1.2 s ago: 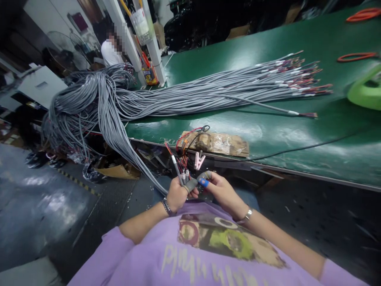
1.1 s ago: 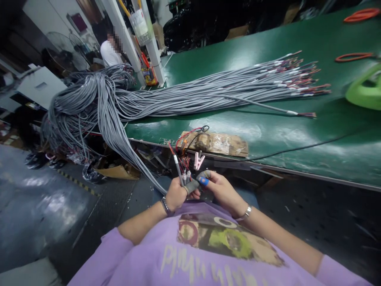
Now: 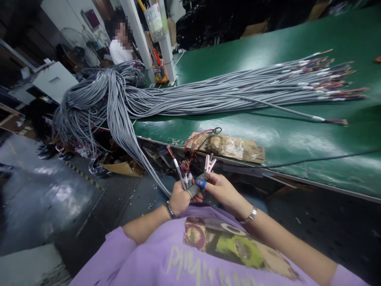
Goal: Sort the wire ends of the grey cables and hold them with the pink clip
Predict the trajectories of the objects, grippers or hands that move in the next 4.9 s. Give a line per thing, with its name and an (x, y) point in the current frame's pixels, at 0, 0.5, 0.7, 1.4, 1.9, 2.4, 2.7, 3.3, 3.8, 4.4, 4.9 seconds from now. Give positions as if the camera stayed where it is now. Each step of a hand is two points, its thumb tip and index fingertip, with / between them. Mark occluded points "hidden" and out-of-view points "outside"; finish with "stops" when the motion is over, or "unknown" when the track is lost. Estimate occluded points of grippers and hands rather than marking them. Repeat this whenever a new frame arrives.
bunch of grey cables with coloured wire ends: (186, 180) (187, 181) (184, 179) (184, 179) (185, 178) (189, 182) (191, 183) (184, 178) (189, 172) (191, 173) (189, 177)
left hand: (203, 183)/(199, 191) (204, 184)/(200, 192) (200, 180)/(197, 191) (201, 180)/(198, 189) (201, 182)/(198, 190) (207, 188)/(198, 198) (208, 190)/(198, 199) (201, 185)/(195, 189) (208, 177)/(203, 182) (210, 178)/(203, 184) (209, 180)/(203, 189)
right hand: (194, 180)/(201, 184) (196, 180)/(200, 184) (198, 180)/(199, 182) (196, 179)/(200, 183) (197, 178)/(198, 173) (196, 182)/(198, 178) (196, 182)/(198, 179) (208, 169)/(204, 175) (211, 156)/(201, 165) (212, 155)/(202, 165) (210, 158)/(201, 164)

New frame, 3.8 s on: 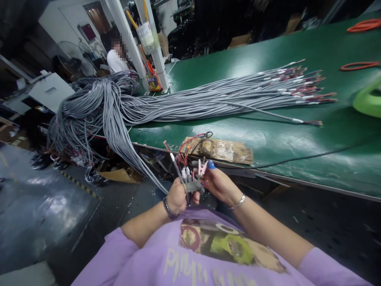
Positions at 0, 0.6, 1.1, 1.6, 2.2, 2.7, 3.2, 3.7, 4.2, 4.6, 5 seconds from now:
bunch of grey cables with coloured wire ends: (185, 176) (187, 178) (185, 181) (185, 180) (185, 182) (187, 187) (188, 189) (186, 187) (188, 188) (183, 185) (188, 189)
left hand: (203, 181)/(199, 186) (205, 182)/(199, 188) (203, 184)/(199, 193) (204, 179)/(200, 188) (202, 183)/(198, 194) (204, 191)/(198, 202) (206, 194)/(198, 203) (204, 192)/(195, 198) (204, 191)/(197, 198) (198, 188)/(195, 199) (207, 194)/(198, 201)
right hand: (205, 160)/(196, 169) (206, 159)/(197, 169) (204, 162)/(197, 168) (205, 162)/(194, 168) (208, 168)/(199, 176) (196, 188)/(200, 192) (200, 180)/(203, 182) (195, 189)/(200, 190) (194, 186)/(199, 189) (200, 178)/(205, 180) (193, 188)/(198, 182)

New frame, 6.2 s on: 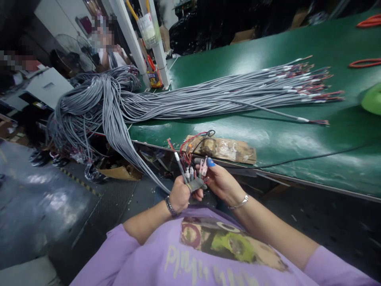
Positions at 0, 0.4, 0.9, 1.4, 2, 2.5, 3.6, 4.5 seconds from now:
bunch of grey cables with coloured wire ends: (188, 176) (187, 174) (186, 178) (189, 185) (182, 181) (186, 177) (187, 183) (183, 181)
left hand: (206, 178)/(202, 186) (205, 177)/(201, 186) (203, 180)/(199, 190) (207, 190)/(200, 198) (199, 180)/(198, 190) (202, 176)/(201, 185) (204, 186)/(199, 196) (199, 181)/(196, 191)
right hand: (206, 158)/(196, 165) (207, 159)/(193, 164) (211, 160)/(199, 170) (198, 184)/(200, 189) (207, 168)/(206, 178) (209, 158)/(199, 169) (200, 183)/(200, 183) (198, 179)/(204, 184)

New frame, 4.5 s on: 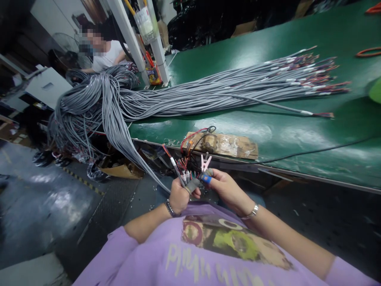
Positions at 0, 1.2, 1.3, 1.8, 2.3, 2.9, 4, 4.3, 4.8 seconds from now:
bunch of grey cables with coloured wire ends: (185, 178) (188, 172) (187, 175) (186, 176) (189, 176) (183, 177) (187, 182) (192, 184) (192, 186)
left hand: (200, 178)/(197, 188) (205, 173)/(201, 183) (204, 175)/(201, 185) (207, 174)/(200, 183) (208, 174)/(199, 182) (197, 176)/(198, 182) (203, 183)/(211, 183) (210, 185)/(209, 188) (209, 188)/(200, 193)
right hand: (199, 176)/(205, 181) (210, 153)/(197, 163) (211, 152)/(198, 163) (208, 155)/(199, 163) (207, 153)/(193, 162) (216, 161)/(207, 168) (213, 190)/(210, 188) (201, 188)/(204, 194) (201, 184)/(205, 185)

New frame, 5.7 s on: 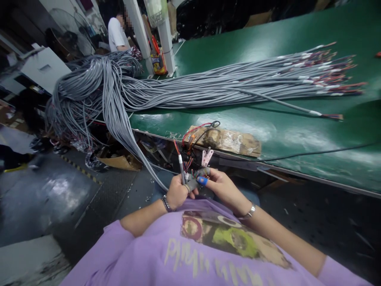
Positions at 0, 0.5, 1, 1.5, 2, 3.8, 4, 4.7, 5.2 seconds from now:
bunch of grey cables with coloured wire ends: (186, 177) (186, 177) (192, 182) (192, 181) (190, 180) (193, 168) (193, 168) (190, 169) (191, 170)
left hand: (203, 180)/(194, 185) (204, 178)/(195, 186) (210, 187)/(197, 195) (210, 189)/(196, 196) (208, 185)/(196, 193) (213, 170)/(204, 181) (212, 172)/(204, 183) (211, 170)/(204, 181) (210, 172)/(202, 184)
right hand: (196, 177)/(198, 178) (203, 173)/(204, 175) (209, 166)/(212, 165) (203, 173)/(206, 169) (197, 182)/(200, 174) unknown

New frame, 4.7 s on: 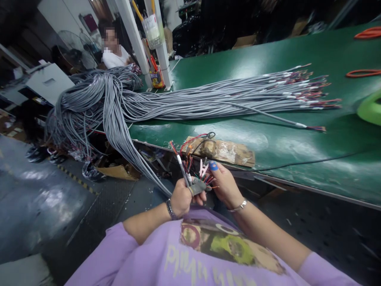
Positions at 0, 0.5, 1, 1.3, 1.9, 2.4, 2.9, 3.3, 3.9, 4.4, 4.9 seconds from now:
bunch of grey cables with coloured wire ends: (189, 179) (189, 180) (188, 182) (188, 181) (188, 184) (189, 187) (189, 180) (190, 179) (187, 185) stops
left hand: (209, 180)/(203, 191) (209, 182)/(201, 194) (208, 182)/(202, 194) (207, 180)/(202, 191) (207, 185)/(200, 197) (208, 189)/(200, 200) (208, 180)/(203, 191) (209, 178)/(203, 189) (205, 184)/(199, 195) (211, 190)/(201, 198) (208, 187)/(200, 196)
right hand: (208, 161)/(202, 171) (207, 156)/(198, 167) (207, 161)/(200, 167) (204, 159)/(198, 166) (209, 161)/(200, 169) (197, 184)/(201, 187) unknown

